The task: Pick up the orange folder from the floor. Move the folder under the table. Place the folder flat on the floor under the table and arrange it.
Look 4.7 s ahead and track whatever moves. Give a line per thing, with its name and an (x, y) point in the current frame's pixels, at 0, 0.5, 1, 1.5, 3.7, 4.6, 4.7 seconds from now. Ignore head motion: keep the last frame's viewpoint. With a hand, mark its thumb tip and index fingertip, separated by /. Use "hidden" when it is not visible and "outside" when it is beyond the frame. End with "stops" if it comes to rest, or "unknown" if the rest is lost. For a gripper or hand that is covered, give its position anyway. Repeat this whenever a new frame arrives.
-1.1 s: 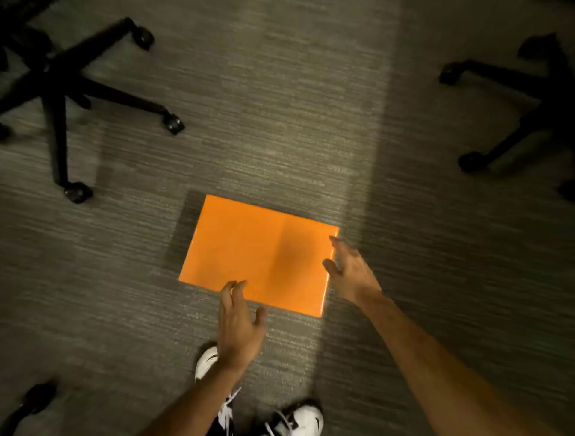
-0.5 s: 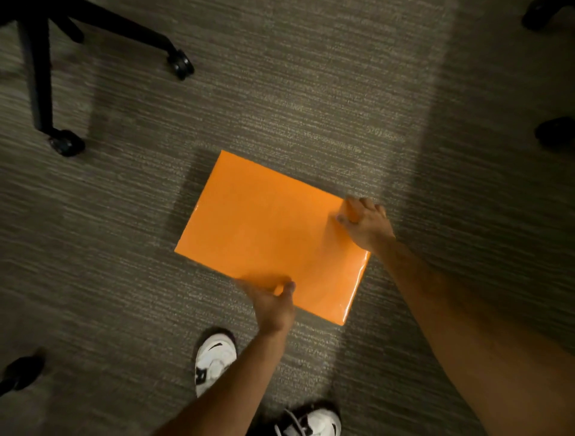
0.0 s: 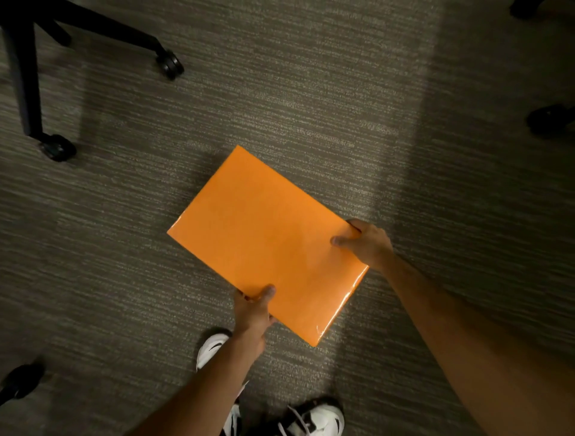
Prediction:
glossy orange box folder: (271, 245) (323, 265) (326, 271) (496, 317) hidden outside outside
left hand: (273, 288)/(258, 281) (280, 274)/(276, 260) (288, 275)/(281, 256) (398, 304)/(376, 255) unknown
right hand: (333, 240)/(344, 227) (358, 334)/(368, 326) (367, 293)/(369, 290) (541, 392)/(528, 369) unknown

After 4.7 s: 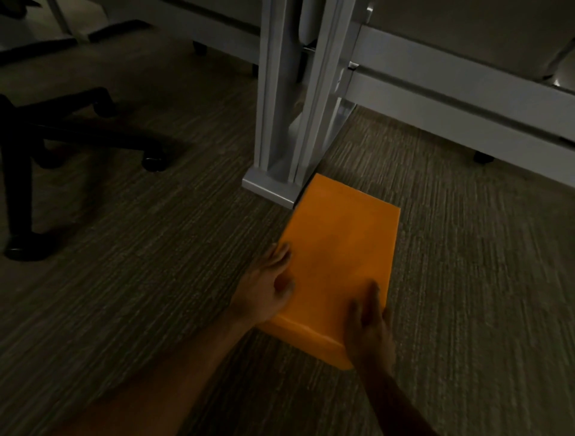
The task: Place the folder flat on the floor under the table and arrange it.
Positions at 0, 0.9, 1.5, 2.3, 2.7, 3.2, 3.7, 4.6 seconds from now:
glossy orange box folder: (334, 265) (349, 229) (351, 227) (349, 227) (344, 219) (338, 212) (342, 212) (341, 208)
left hand: (297, 279)/(292, 245) (318, 232)/(318, 221) (320, 270)/(323, 220) (307, 242)/(299, 231) (300, 231)/(290, 222) (296, 221)/(285, 216) (308, 234)/(312, 210) (305, 232)/(315, 208)
right hand: (355, 299)/(378, 281) (368, 254)/(378, 241) (346, 286)/(363, 248) (374, 268)/(387, 263) (366, 256)/(378, 256) (359, 248)/(371, 247) (339, 254)/(356, 227) (341, 251)/(350, 224)

